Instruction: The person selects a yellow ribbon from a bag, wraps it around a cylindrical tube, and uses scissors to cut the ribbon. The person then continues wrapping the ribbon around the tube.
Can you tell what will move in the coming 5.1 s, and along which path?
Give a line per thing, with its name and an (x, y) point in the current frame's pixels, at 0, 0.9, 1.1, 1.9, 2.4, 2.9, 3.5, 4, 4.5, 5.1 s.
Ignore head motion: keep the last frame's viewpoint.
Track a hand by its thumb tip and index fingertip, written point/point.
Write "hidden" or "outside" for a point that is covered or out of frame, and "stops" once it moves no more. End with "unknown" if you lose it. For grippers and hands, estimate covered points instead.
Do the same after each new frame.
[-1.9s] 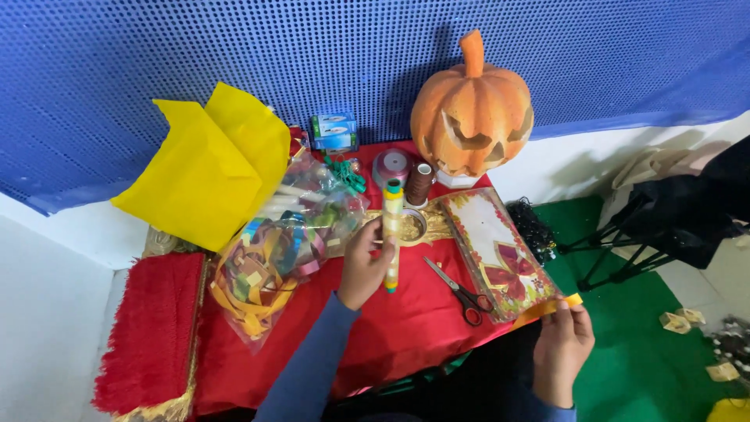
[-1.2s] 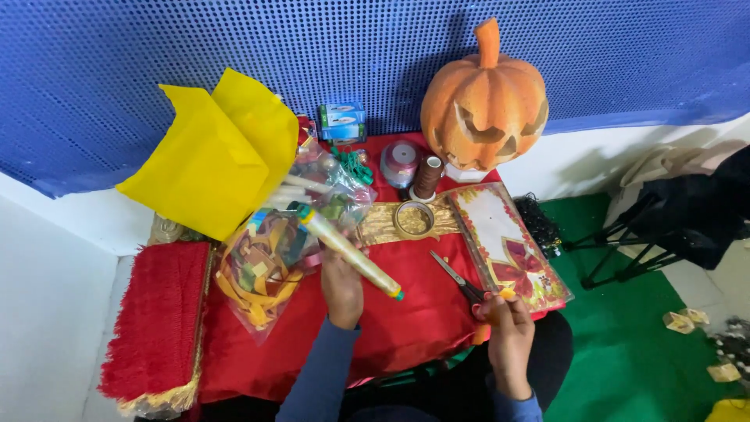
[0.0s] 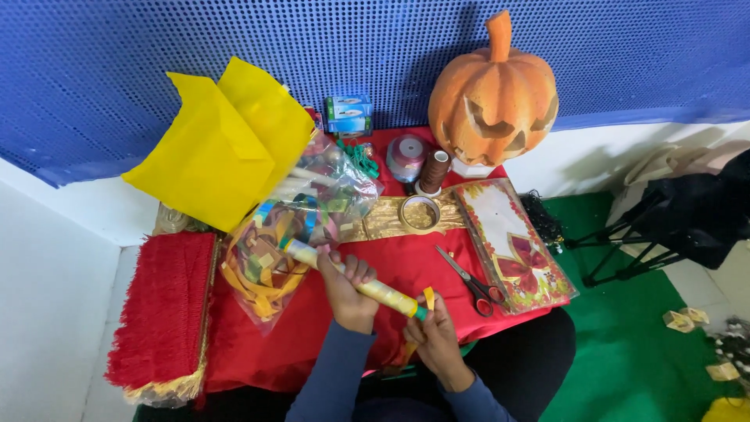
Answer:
cream tube with yellow and green ends: (355, 279) (395, 286) (416, 303) (415, 346) (409, 352) (406, 357) (402, 344) (407, 335) (415, 325) (418, 321)
yellow ribbon strip: (427, 302) (475, 300) (491, 301) (472, 306) (464, 308) (459, 309) (459, 304) (452, 312) (431, 320) (429, 310)
left hand: (323, 247)/(337, 262) (309, 279)/(336, 243) (274, 279)/(283, 248) (407, 355)/(385, 297) (324, 285)/(342, 281) (402, 312)/(404, 306) (419, 317)/(426, 337) (425, 323)/(428, 326) (429, 328)/(419, 305) (422, 330)/(419, 314)
right hand: (431, 311)/(418, 304) (467, 291)/(463, 282) (484, 290)/(482, 282) (451, 318)/(448, 309) (445, 320)/(442, 312) (440, 324)/(437, 317) (481, 312)/(447, 272) (470, 297)/(453, 287) (440, 312)/(446, 297) (440, 308)/(452, 293)

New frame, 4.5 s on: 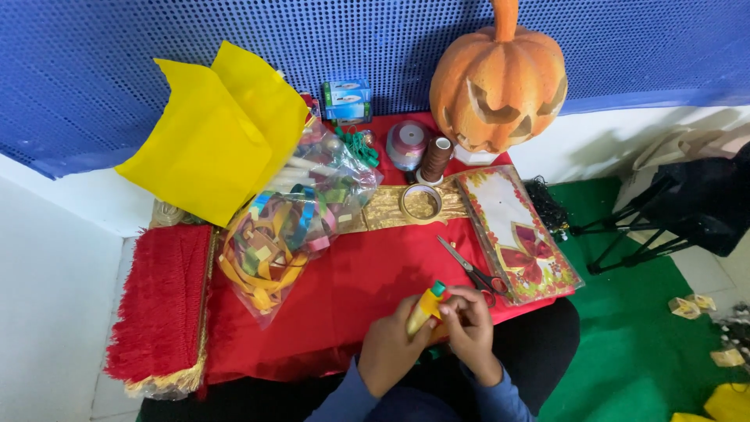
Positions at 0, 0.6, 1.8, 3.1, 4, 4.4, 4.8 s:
left hand: (433, 322)/(423, 298) (425, 324)/(423, 308) (432, 330)/(417, 321) (424, 331)/(416, 310) (425, 323)/(411, 302) (417, 318)/(405, 294) (419, 318)/(403, 288)
right hand: (444, 306)/(450, 291) (444, 302)/(456, 286) (445, 307)/(439, 284) (440, 303)/(442, 272) (443, 303)/(447, 297) (440, 309)/(439, 311) (445, 307)/(444, 307)

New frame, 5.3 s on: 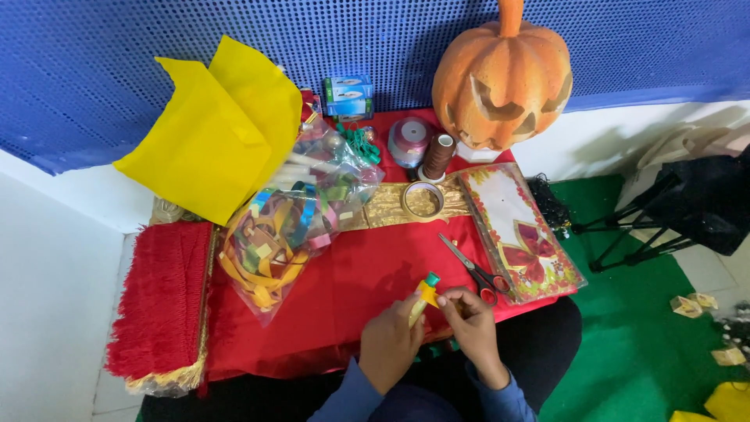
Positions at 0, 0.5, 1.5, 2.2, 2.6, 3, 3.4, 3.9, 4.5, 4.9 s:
cream tube with yellow and green ends: (416, 311) (417, 312) (415, 312) (408, 332) (407, 343) (407, 341) (417, 323) (420, 313) (412, 297) (405, 283)
yellow ribbon strip: (429, 297) (428, 296) (426, 295) (425, 296) (426, 298) (426, 298) (430, 300) (427, 296) (405, 272) (396, 268)
left hand: (421, 318)/(417, 293) (423, 320)/(419, 289) (420, 319)/(413, 287) (419, 321)/(417, 289) (415, 320)/(420, 293) (417, 320)/(417, 291) (426, 329)/(417, 293) (423, 324)/(417, 293) (421, 307)/(386, 268) (407, 277)/(400, 248)
right hand: (440, 299)/(439, 301) (438, 298)/(438, 299) (439, 297)/(438, 300) (439, 296)/(437, 297) (438, 299)/(437, 301) (440, 297)/(437, 298) (443, 296)/(441, 294) (427, 301)/(430, 296) (419, 268)/(413, 268) (416, 268)/(397, 258)

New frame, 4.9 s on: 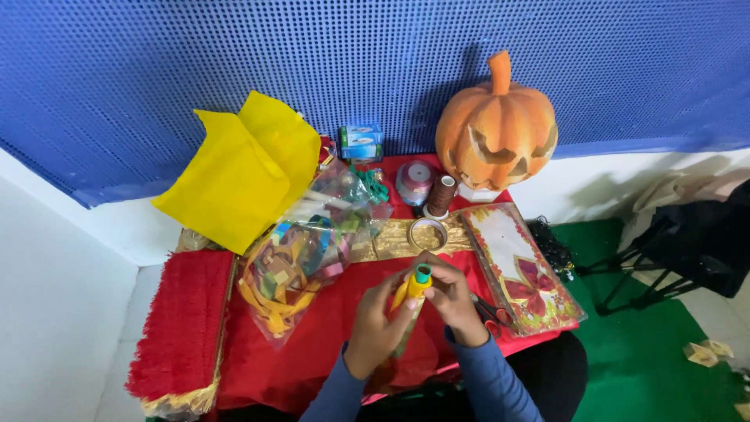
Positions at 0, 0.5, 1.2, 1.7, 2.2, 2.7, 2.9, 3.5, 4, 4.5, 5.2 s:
cream tube with yellow and green ends: (412, 305) (413, 296) (415, 296) (414, 311) (397, 309) (387, 287) (402, 283) (390, 298) (404, 322) (391, 306) (391, 302)
yellow ribbon strip: (404, 291) (402, 289) (406, 295) (405, 302) (387, 310) (378, 283) (392, 282) (382, 295) (398, 321) (383, 307) (383, 302)
roll of tape: (427, 234) (427, 234) (427, 234) (427, 234) (427, 234) (427, 234) (427, 234) (421, 256) (408, 318) (410, 311) (409, 306)
black and red scissors: (484, 307) (484, 307) (484, 307) (484, 307) (484, 307) (484, 307) (484, 307) (484, 307) (484, 307) (477, 302) (474, 319)
left hand: (414, 299)/(408, 273) (414, 299)/(409, 288) (418, 308)/(403, 292) (413, 305)/(411, 289) (396, 317)/(389, 311) (390, 283)/(383, 291) (403, 282)/(397, 283) (393, 297)/(390, 288) (411, 325)/(399, 320) (395, 310)/(383, 310) (395, 306)/(383, 305)
right hand: (422, 288)/(405, 281) (423, 286)/(405, 273) (418, 293)/(409, 281) (422, 304)/(405, 292) (426, 309)/(403, 281) (491, 265)/(488, 257) (472, 271)/(472, 255) (428, 271)/(422, 262) (417, 320)/(416, 325) (486, 322)/(487, 311) (480, 342)/(484, 325)

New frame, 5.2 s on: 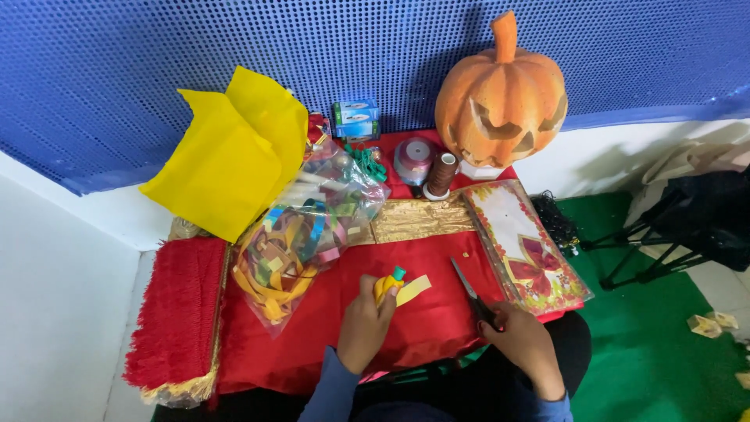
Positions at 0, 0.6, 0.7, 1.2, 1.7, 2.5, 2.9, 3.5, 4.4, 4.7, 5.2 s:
black and red scissors: (476, 301) (458, 336) (457, 334) (449, 327) (446, 323) (445, 321) (446, 319) (449, 319) (487, 296) (484, 295) (469, 275)
right hand: (481, 324)/(486, 306) (461, 364)/(453, 351) (459, 362)/(449, 347) (453, 350)/(438, 341) (454, 347)/(437, 338) (456, 343)/(436, 337) (461, 341)/(438, 338) (457, 340)/(440, 335) (497, 319)/(490, 293) (491, 321)/(487, 294) (469, 276)/(467, 269)

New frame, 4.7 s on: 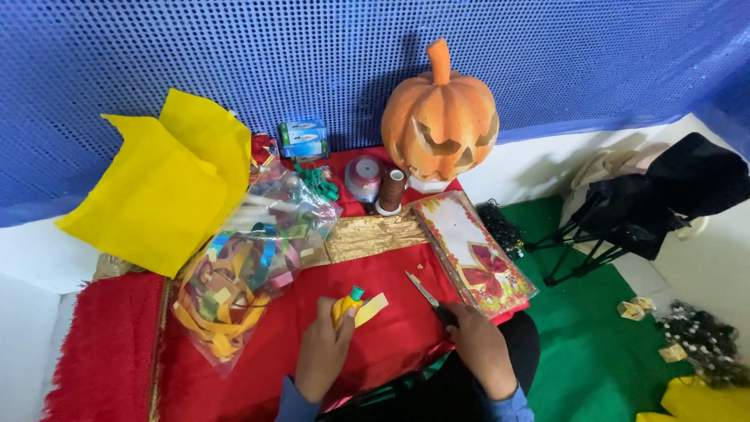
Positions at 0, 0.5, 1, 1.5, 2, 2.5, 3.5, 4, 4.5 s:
cream tube with yellow and green ends: (348, 307) (359, 306) (372, 249) (378, 244) (379, 258) (376, 250) (381, 269) (397, 304) (404, 313)
yellow ribbon strip: (340, 308) (351, 307) (376, 246) (384, 239) (386, 251) (380, 246) (373, 268) (387, 305) (395, 316)
roll of tape: (368, 311) (377, 308) (359, 241) (359, 234) (358, 243) stops
black and red scissors: (438, 306) (423, 288) stops
left hand: (352, 310)/(342, 310) (362, 308)/(352, 311) (386, 252)/(369, 248) (389, 243)/(375, 241) (390, 256)/(378, 250) (384, 253)/(372, 246) (386, 269)/(379, 268) (399, 307)/(392, 311) (408, 323)/(399, 317)
right hand: (448, 330)/(442, 304) (425, 287)/(422, 281) (416, 279)/(419, 282) (423, 276)/(424, 278) (421, 276)/(423, 276) (422, 277)/(422, 278) (427, 273)/(427, 273) (417, 307)/(447, 256) (415, 314)/(454, 260)

